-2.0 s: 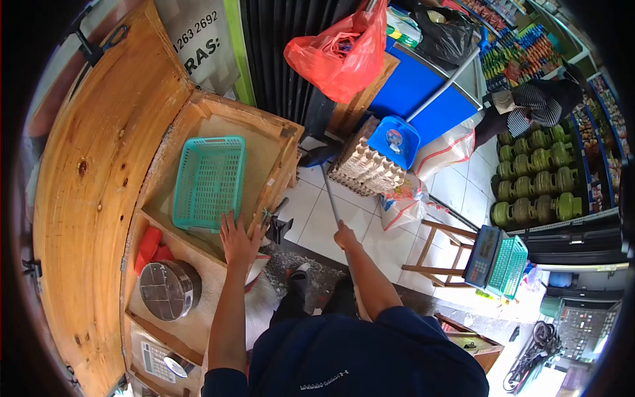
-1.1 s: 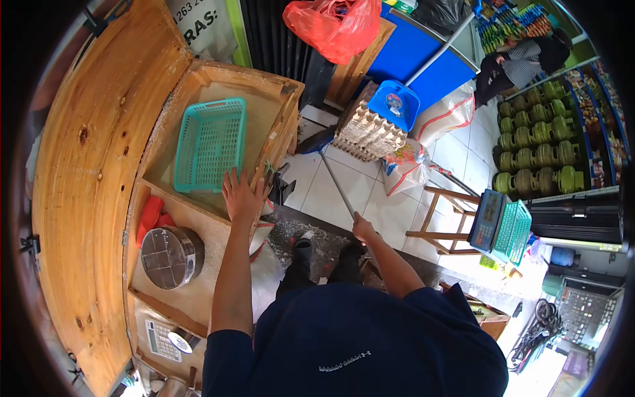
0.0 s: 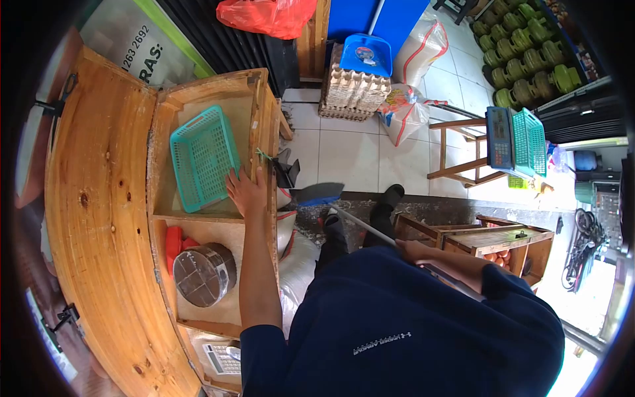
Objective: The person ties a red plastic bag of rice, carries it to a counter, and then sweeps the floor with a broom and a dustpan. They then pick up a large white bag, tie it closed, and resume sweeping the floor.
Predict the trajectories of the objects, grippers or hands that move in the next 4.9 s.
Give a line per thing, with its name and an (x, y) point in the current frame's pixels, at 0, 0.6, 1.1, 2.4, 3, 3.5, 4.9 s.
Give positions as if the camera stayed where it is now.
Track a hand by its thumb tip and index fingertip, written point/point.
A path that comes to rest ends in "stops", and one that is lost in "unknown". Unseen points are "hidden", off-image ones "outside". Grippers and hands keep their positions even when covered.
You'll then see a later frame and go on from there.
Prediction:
blue broom with grey handle: (369, 228) (393, 212) (419, 211) (456, 189) (539, 68) (569, 106) (557, 86)
blue long-handled dustpan: (368, 46) (368, 46) (368, 46) (368, 46) (368, 46) (368, 46) (380, 27)
left hand: (259, 168)/(240, 164) (261, 171)/(243, 163) (264, 173)/(243, 162) (314, 228)/(312, 219) (279, 162)/(239, 154) (350, 69)/(329, 51) outside
right hand: (406, 249)/(396, 237) (411, 238)/(410, 227) (426, 247)/(427, 234) (467, 189)/(453, 180) (562, 51)/(555, 52) (587, 109)/(585, 116) (582, 94)/(580, 98)

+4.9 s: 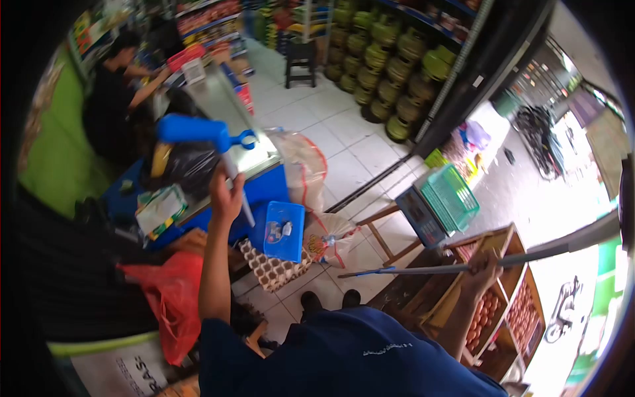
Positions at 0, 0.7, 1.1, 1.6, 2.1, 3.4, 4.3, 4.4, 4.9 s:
blue broom with grey handle: (458, 269) (470, 275) (474, 306) (467, 316) (503, 285) (485, 302) (496, 290) (499, 287) (484, 262)
blue long-handled dustpan: (263, 223) (308, 239) (347, 245) (364, 259) (372, 267) (341, 197) (320, 215) (320, 217) (300, 249)
left hand: (240, 170)/(237, 167) (338, 197)/(332, 209) (391, 221)/(383, 235) (420, 245)/(414, 249) (414, 258)/(416, 255) (362, 149)/(360, 156) (332, 159)/(329, 166) (332, 164)/(329, 170) (308, 265)/(310, 268)
right hand: (493, 245)/(489, 261) (453, 273)/(450, 272) (464, 305)/(462, 300) (469, 309)/(466, 308) (502, 276)/(498, 276) (495, 300)/(490, 300) (503, 286)/(498, 285) (506, 283)/(500, 283) (479, 257)/(476, 258)

